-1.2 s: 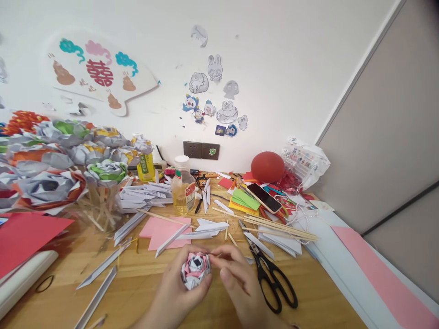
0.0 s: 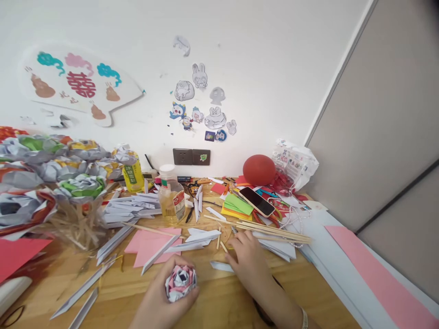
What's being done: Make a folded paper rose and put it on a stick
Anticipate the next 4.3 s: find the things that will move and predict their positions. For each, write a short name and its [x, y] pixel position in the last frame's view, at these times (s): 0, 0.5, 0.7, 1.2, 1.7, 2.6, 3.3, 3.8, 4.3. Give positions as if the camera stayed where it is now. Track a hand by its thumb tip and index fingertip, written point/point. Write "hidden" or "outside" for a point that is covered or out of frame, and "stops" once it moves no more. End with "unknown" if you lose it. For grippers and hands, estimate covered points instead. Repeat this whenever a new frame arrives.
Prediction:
pink and white paper rose: [180, 282] [182, 281] [184, 287] [193, 280] [191, 280] [192, 281] [191, 284] [192, 284] [193, 289]
short wooden stick: [225, 249] [214, 262] [199, 291] [206, 282] [210, 286] [213, 291] [208, 294] [205, 289] [216, 294]
left hand: [196, 284]/[191, 276] [198, 293]/[193, 281] [198, 305]/[196, 289] [207, 294]/[203, 270] [206, 296]/[204, 266] [208, 288]/[206, 268] [202, 294]/[202, 264] [206, 311]/[202, 264] [209, 318]/[206, 273]
right hand: [231, 251]/[228, 251] [220, 258]/[217, 265] [206, 291]/[197, 291] [206, 285]/[205, 284] [206, 290]/[200, 290] [207, 296]/[199, 299] [205, 300]/[199, 301] [206, 290]/[199, 296] [206, 301]/[206, 302]

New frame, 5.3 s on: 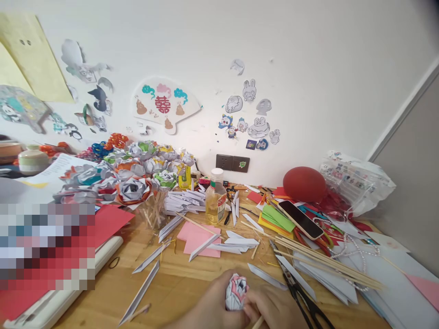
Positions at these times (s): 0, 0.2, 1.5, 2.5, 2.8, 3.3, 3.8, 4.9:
pink and white paper rose: [237, 292] [236, 292] [237, 288] [240, 300] [241, 303] [240, 298] [240, 301] [245, 310]
short wooden stick: [258, 323] [258, 322] [274, 294] [271, 287] [276, 288] [269, 298] [267, 298] [276, 295]
left hand: [248, 320]/[242, 295] [247, 320]/[242, 295] [250, 320]/[244, 272] [247, 321]/[253, 287] [248, 322]/[252, 287] [238, 306]/[251, 282] [240, 310]/[253, 289] outside/[256, 291]
right hand: [248, 303]/[246, 309] [247, 305]/[246, 308] [254, 292]/[255, 299] [254, 292]/[257, 298] [255, 297]/[255, 300] [252, 288]/[251, 296] [257, 294]/[256, 303] [257, 311]/[263, 308]

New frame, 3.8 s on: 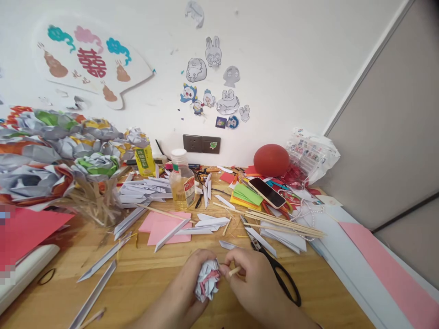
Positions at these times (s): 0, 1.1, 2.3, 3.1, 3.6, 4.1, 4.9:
pink and white paper rose: [207, 281] [210, 290] [212, 286] [211, 290] [211, 282] [211, 284] [213, 280]
short wooden stick: [233, 271] [240, 269] [238, 266] [240, 264] [229, 281] [231, 280] [242, 256]
left hand: [208, 289]/[220, 267] [212, 311]/[223, 269] [206, 300]/[225, 271] [207, 308]/[226, 278] [202, 296]/[225, 268] [202, 299]/[226, 276] [206, 295]/[222, 261]
right hand: [224, 270]/[223, 278] [219, 290]/[228, 282] [223, 270]/[227, 279] [219, 276]/[225, 275] [223, 272]/[222, 279] [226, 274]/[222, 278] [223, 267]/[229, 265]

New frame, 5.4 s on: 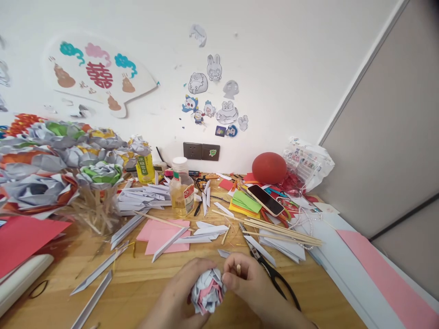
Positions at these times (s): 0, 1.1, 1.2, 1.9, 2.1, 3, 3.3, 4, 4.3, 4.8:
short wooden stick: [239, 269] [235, 281] [231, 290] [230, 290] [229, 293] [235, 288] [236, 285] [235, 283] [230, 293] [229, 293]
left hand: [202, 300]/[219, 271] [203, 308]/[221, 288] [202, 304]/[219, 282] [197, 302]/[216, 276] [197, 301]/[216, 274] [200, 303]/[220, 280] [197, 303]/[218, 277] [198, 299]/[217, 272] stops
right hand: [221, 278]/[227, 282] [217, 279]/[223, 287] [219, 279]/[221, 286] [221, 277]/[217, 280] [220, 278]/[219, 282] [219, 281]/[222, 291] [219, 279]/[218, 287] [222, 276]/[221, 283] stops

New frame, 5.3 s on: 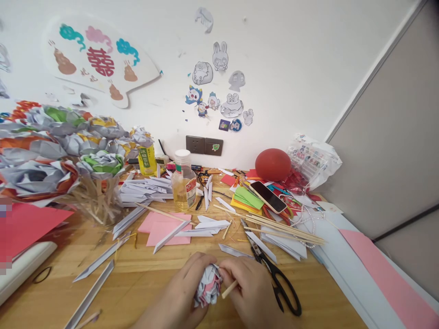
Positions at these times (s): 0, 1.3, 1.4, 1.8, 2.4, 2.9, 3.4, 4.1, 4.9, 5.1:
pink and white paper rose: [208, 285] [204, 272] [201, 276] [198, 282] [205, 296] [208, 297] [208, 296] [209, 300] stops
short wooden stick: [230, 289] [235, 265] [232, 271] [231, 281] [236, 277] [226, 294] [225, 293] [228, 292] [230, 290] [231, 297]
left hand: [194, 297]/[219, 270] [212, 284]/[208, 247] [212, 285]/[209, 251] [209, 290]/[208, 257] [210, 300]/[218, 282] [198, 304]/[219, 278] [198, 302]/[217, 279] [199, 305]/[219, 287] [196, 309]/[220, 281] [199, 306]/[217, 289]
right hand: [222, 270]/[217, 276] [221, 267]/[214, 272] [218, 274]/[213, 278] [213, 286]/[211, 286] [215, 282]/[221, 284] [228, 283]/[226, 290] [229, 286]/[226, 290] [232, 290]/[229, 296] [224, 283]/[227, 298] [222, 282]/[226, 296]

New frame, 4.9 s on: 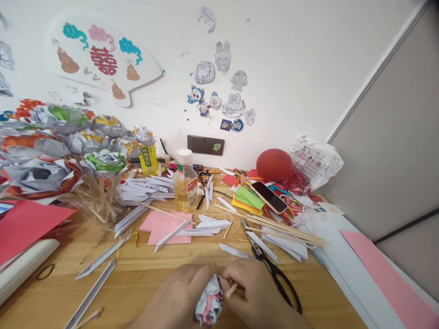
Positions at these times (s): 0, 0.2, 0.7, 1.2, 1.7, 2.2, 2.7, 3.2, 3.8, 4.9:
pink and white paper rose: [209, 300] [210, 301] [209, 297] [209, 300] [207, 296] [207, 295] [206, 294] [207, 299] [205, 296] [210, 313]
short wooden stick: [231, 290] [232, 297] [232, 295] [236, 277] [237, 275] [233, 293] [227, 301] [235, 287] [232, 297] [240, 307]
left hand: [197, 308]/[221, 281] [200, 305]/[218, 288] [198, 303]/[218, 282] [199, 309]/[219, 288] [197, 305]/[218, 278] [199, 299]/[218, 274] [201, 298]/[218, 274] [201, 301]/[221, 278] [205, 296]/[218, 275] [212, 328]/[226, 301]
right hand: [225, 283]/[228, 297] [223, 282]/[227, 296] [224, 277]/[229, 293] [222, 283]/[224, 288] [219, 275]/[220, 283] [220, 278]/[218, 286] [224, 278]/[218, 284] [223, 287]/[218, 285] [224, 278]/[218, 288] [219, 292]/[217, 298]

